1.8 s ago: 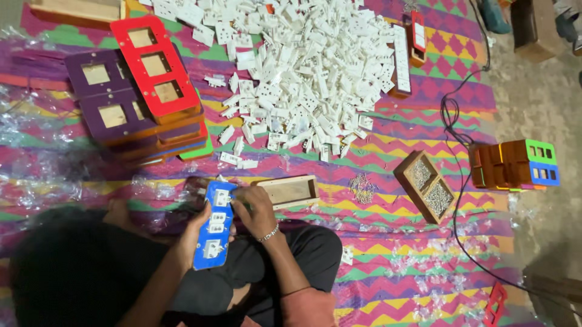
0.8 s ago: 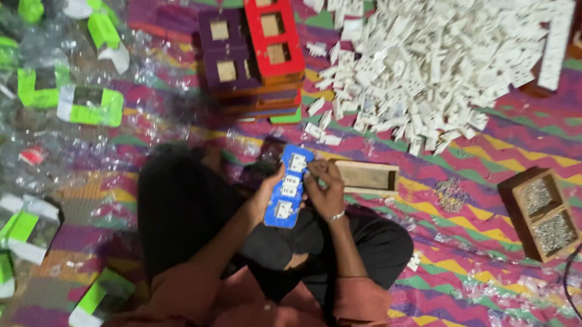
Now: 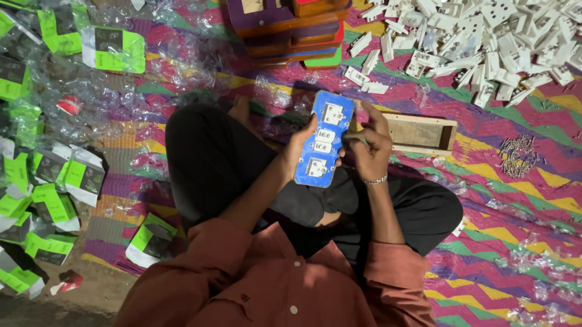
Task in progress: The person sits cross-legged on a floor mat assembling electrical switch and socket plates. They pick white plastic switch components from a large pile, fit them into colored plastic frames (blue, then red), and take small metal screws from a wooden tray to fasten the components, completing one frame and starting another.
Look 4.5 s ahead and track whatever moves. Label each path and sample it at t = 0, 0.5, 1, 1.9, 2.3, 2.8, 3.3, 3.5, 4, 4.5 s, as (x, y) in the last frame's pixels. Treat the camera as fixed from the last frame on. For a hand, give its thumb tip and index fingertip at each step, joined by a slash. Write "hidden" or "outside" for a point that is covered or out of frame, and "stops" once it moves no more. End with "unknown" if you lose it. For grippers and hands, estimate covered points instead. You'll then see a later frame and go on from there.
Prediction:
blue switch plate with white sockets: (325, 140) (324, 139) (322, 139) (345, 126) (349, 137) (342, 143) (336, 145) stops
left hand: (313, 116)/(343, 127) (313, 116)/(343, 128) (309, 115)/(338, 128) (349, 146)/(346, 114) (354, 153)/(356, 131) (348, 164)/(354, 144) (344, 165)/(350, 146) stops
right hand: (353, 141)/(349, 128) (358, 138)/(353, 121) (338, 151)/(343, 108) (531, 140)/(537, 133) (513, 147)/(521, 145) (519, 150)/(524, 145) (376, 158)/(379, 153) (371, 160)/(373, 154) (364, 160)/(366, 153) (362, 156)/(364, 153)

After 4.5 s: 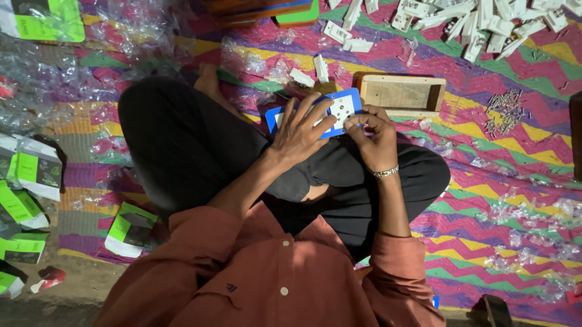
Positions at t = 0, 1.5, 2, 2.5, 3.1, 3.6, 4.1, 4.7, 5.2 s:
blue switch plate with white sockets: (316, 116) (317, 86) (321, 90) (323, 87) (310, 98) (316, 106) (315, 104) (319, 102) (322, 101)
left hand: (325, 139)/(332, 119) (327, 110)/(322, 89) (331, 113)/(329, 91) (332, 111)/(329, 87) (314, 107)/(311, 75) (321, 112)/(321, 81) (321, 112)/(321, 81) (324, 115)/(326, 84) (326, 116)/(328, 85)
right hand: (347, 126)/(349, 123) (528, 111)/(516, 118) (527, 119)/(530, 118) (513, 120)/(516, 125) (371, 97)/(373, 102) (335, 87)/(337, 86) (331, 89)/(334, 87) (336, 83)/(340, 84) (349, 76)/(346, 65)

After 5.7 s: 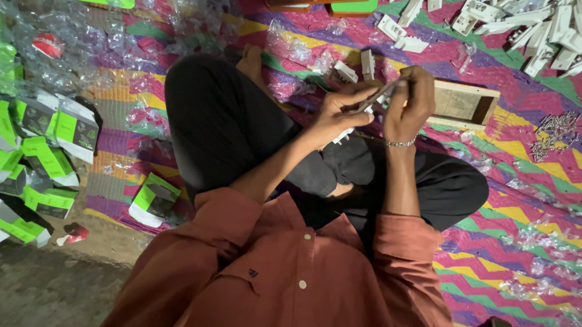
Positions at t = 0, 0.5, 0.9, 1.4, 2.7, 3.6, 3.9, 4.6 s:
blue switch plate with white sockets: (370, 102) (368, 101) (367, 100) (365, 101) (376, 119) (459, 122) (468, 126) (502, 125)
left hand: (369, 118)/(377, 88) (369, 119)/(378, 88) (367, 119)/(375, 86) (366, 118)/(375, 82) (378, 144)/(387, 93) (419, 140)/(474, 100) (425, 140)/(478, 104) (465, 135)/(501, 68)
right hand: (403, 87)/(403, 75) (399, 85)/(401, 74) (398, 84)/(401, 70) (387, 91)/(404, 64) (403, 89)/(406, 80) outside outside (526, 125)/(536, 121)

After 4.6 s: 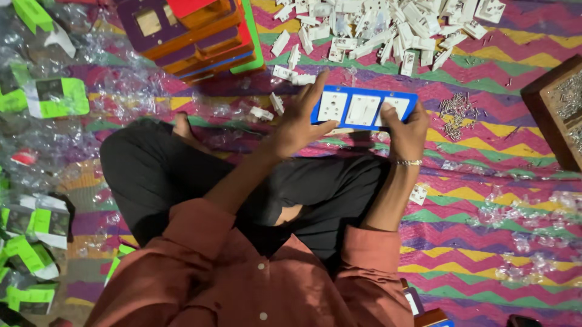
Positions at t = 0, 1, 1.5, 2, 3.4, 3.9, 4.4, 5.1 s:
blue switch plate with white sockets: (363, 109) (360, 132) (357, 121) (354, 112) (443, 253) (456, 243) (447, 259) (447, 259)
wooden box base for blue plate: (362, 125) (362, 125) (362, 125) (352, 114) (426, 243) (440, 237) (431, 248) (431, 248)
red three-slot plate: (193, 5) (193, 5) (193, 5) (193, 5) (193, 5) outside (235, 36) (298, 116)
wooden box base for red plate: (202, 16) (202, 16) (202, 16) (202, 16) (202, 16) outside (252, 47) (314, 112)
left hand: (337, 125)/(326, 67) (329, 158)/(322, 113) (329, 154)/(318, 108) (323, 140)/(320, 92) (160, 28)/(127, 3) outside unknown
right hand: (386, 104)/(393, 99) (410, 96)/(396, 123) (392, 91)/(387, 111) (347, 118)/(382, 81) (408, 232)/(437, 246) (420, 228)/(451, 233) (403, 227)/(438, 223) (365, 195)/(394, 185)

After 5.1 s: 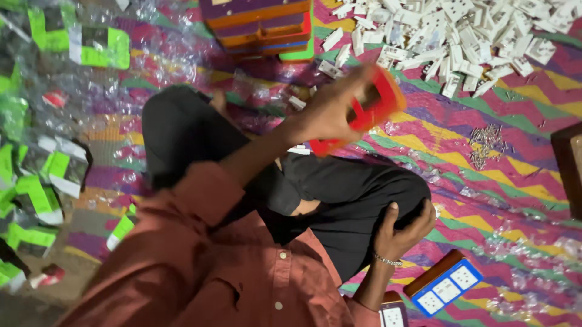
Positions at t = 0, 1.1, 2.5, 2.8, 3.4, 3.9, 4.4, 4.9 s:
red three-slot plate: (356, 111) (347, 111) (347, 106) (320, 106) (308, 96) (306, 86) (298, 93) (297, 150)
wooden box base for red plate: (366, 111) (346, 116) (335, 111) stops
white socket module: hidden hidden hidden hidden hidden hidden (429, 36) (299, 138)
left hand: (359, 127)/(377, 72) (326, 130)/(359, 96) (323, 115)/(315, 94) (298, 122)/(285, 98) (279, 110)/(273, 79) (285, 109)/(273, 77) (281, 117)/(267, 84) (271, 155)/(282, 101)
right hand: (393, 205)/(426, 200) (393, 203)/(424, 198) (398, 194)/(423, 186) (427, 104)/(435, 99) (348, 29)/outside outside (452, 39)/(437, 13) (315, 143)/(292, 123)

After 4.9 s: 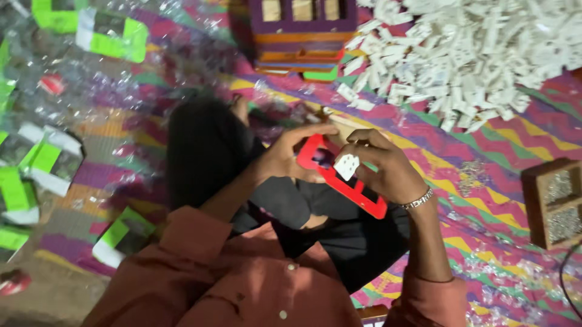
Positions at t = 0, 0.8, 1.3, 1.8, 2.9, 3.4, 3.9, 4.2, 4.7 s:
red three-slot plate: (342, 177) (336, 180) (344, 152) (343, 160) (332, 139) (335, 142) (344, 144) stops
white socket module: (346, 166) (324, 170) (324, 162) (321, 155) (309, 142) (313, 141) (322, 141) (321, 143) (324, 147)
left hand: (320, 180)/(331, 129) (319, 194)/(327, 127) (327, 179)/(316, 144) (322, 155)/(297, 111) (312, 143)/(310, 125) (313, 138)/(314, 128) (324, 138)/(326, 126) (324, 141)/(327, 128) (325, 145)/(330, 133)
right hand: (359, 172)/(345, 152) (340, 177)/(315, 157) (382, 168)/(411, 147) (356, 167)/(380, 159) (472, 164)/(476, 162) (481, 168)/(488, 160) (405, 150)/(410, 149) (344, 146)/(345, 141) (331, 146)/(333, 142)

